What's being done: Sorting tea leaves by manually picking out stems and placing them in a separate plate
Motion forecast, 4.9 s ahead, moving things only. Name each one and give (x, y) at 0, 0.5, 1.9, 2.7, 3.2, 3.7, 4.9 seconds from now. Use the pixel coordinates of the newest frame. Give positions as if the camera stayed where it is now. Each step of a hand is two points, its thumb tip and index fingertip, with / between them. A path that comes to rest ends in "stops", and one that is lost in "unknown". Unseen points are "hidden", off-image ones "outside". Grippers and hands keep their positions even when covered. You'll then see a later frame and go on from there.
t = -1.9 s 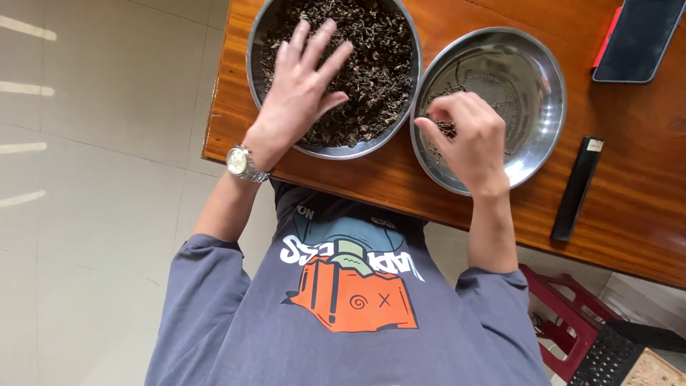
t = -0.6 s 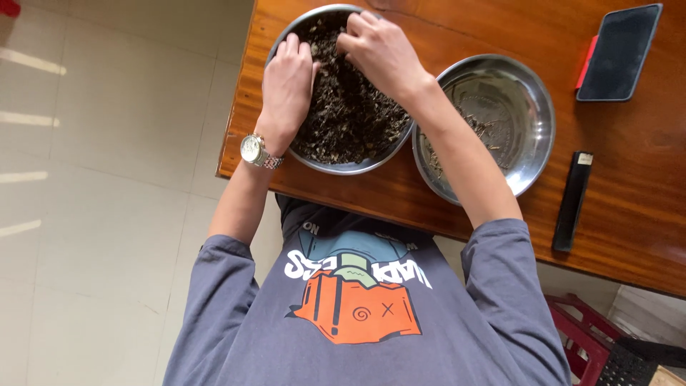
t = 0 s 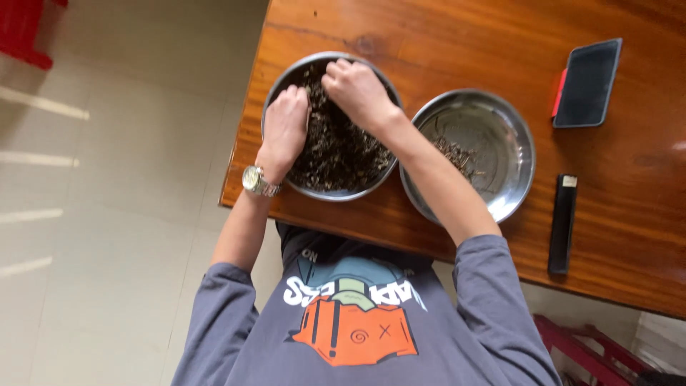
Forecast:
left hand: (302, 104)/(304, 106) (311, 113)/(304, 107) (312, 129)/(311, 123) (316, 130)/(314, 128) (325, 138)/(321, 130) (319, 133)/(316, 130) (321, 115)/(323, 114)
right hand: (336, 86)/(336, 89) (339, 89)/(339, 92) (458, 197)/(459, 196) (430, 154)/(440, 156) unknown

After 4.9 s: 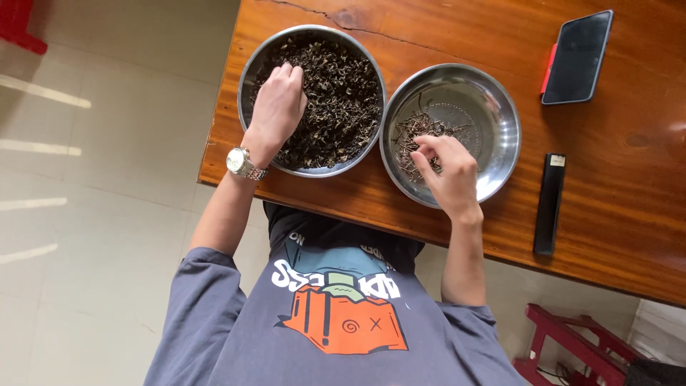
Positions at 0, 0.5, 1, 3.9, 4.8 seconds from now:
left hand: (296, 89)/(298, 88) (331, 106)/(339, 104) (433, 155)/(444, 150) (300, 77)/(294, 81) (300, 100)/(295, 104)
right hand: (413, 152)/(415, 142) (401, 145)/(403, 139) (436, 154)/(438, 160) (339, 68)/(343, 68) (381, 133)/(384, 132)

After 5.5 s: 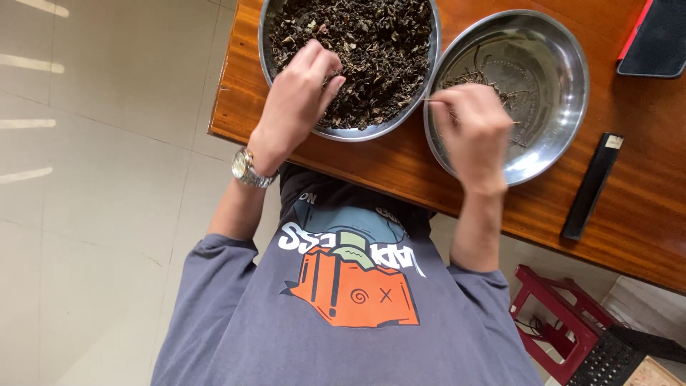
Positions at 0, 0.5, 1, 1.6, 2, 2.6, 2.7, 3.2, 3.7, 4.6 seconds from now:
left hand: (343, 79)/(333, 71) (340, 62)/(336, 54) (346, 63)/(343, 46) (350, 58)/(350, 53) (358, 64)/(352, 48) (357, 49)/(355, 52) (354, 55)/(342, 57) (366, 101)/(382, 69) (351, 63)/(373, 59) (344, 73)/(333, 40)
right hand: (432, 98)/(438, 99) (426, 67)/(430, 66) (373, 36)/(370, 32) (371, 38)/(382, 31) (365, 43)/(372, 38) (372, 52)/(374, 47) (402, 60)/(403, 57) (490, 123)/(491, 120) (485, 133)/(487, 128) (394, 71)/(408, 63)

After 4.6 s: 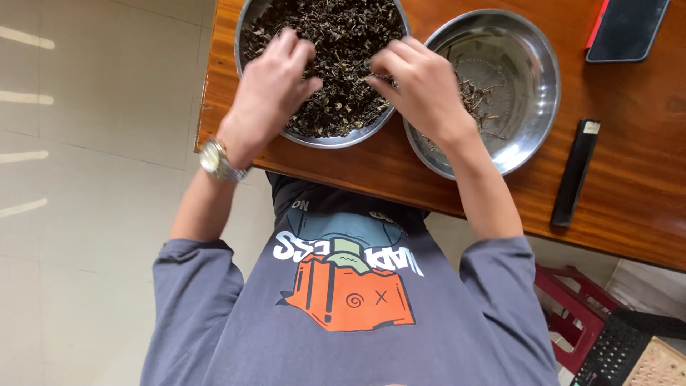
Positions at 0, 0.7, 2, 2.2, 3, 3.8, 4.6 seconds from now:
left hand: (321, 86)/(307, 56) (316, 105)/(305, 80) (302, 81)/(296, 85) (287, 75)/(279, 76) (305, 68)/(278, 27) (286, 61)/(285, 34) (303, 6)/(309, 4)
right hand: (368, 81)/(379, 72) (350, 57)/(357, 56) (342, 58)/(345, 65) (344, 59)/(345, 65) (428, 101)/(432, 99) (342, 50)/(345, 45) (355, 78)/(361, 68)

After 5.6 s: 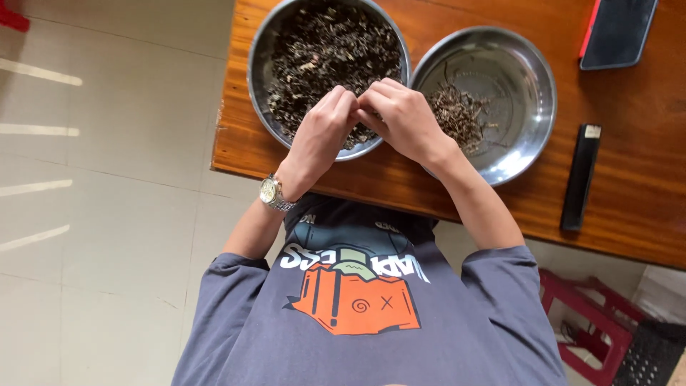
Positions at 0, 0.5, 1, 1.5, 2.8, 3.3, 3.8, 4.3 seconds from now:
left hand: (363, 113)/(351, 113) (335, 45)/(330, 34) (301, 28)/(323, 25) unknown
right hand: (356, 111)/(364, 110) (448, 129)/(454, 129) (449, 139)/(454, 139) (437, 130)/(442, 129) (380, 86)/(388, 89) (464, 133)/(466, 136) (450, 115)/(454, 109) (342, 71)/(353, 67)

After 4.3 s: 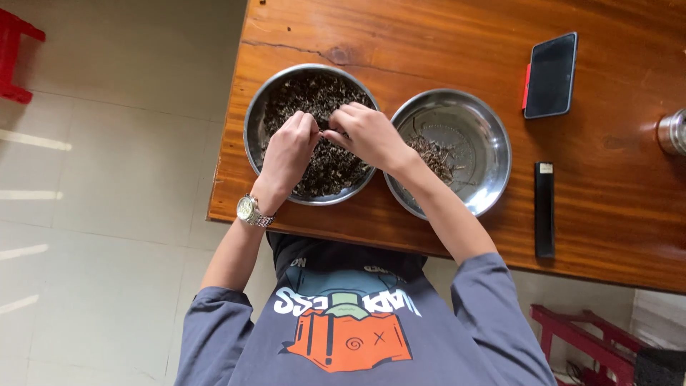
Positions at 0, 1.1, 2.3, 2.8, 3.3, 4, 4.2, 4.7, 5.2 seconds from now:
thin brown tea stem: (320, 133) (339, 148) hidden hidden hidden hidden hidden hidden hidden
left hand: (323, 134)/(313, 135) (338, 148)/(327, 142) (308, 155)/(284, 115) (306, 143)/(292, 113) (300, 130)/(297, 109) (294, 149)/(288, 131) (290, 152)/(288, 133) (277, 141)/(281, 126) (302, 177)/(298, 155)
right hand: (328, 132)/(337, 128) (332, 168)/(348, 157) (320, 157)/(317, 113) (316, 145)/(305, 115) (322, 139)/(315, 114) (325, 126)/(325, 114) (326, 124)/(326, 113) (338, 112)/(339, 112) (329, 134)/(331, 129)

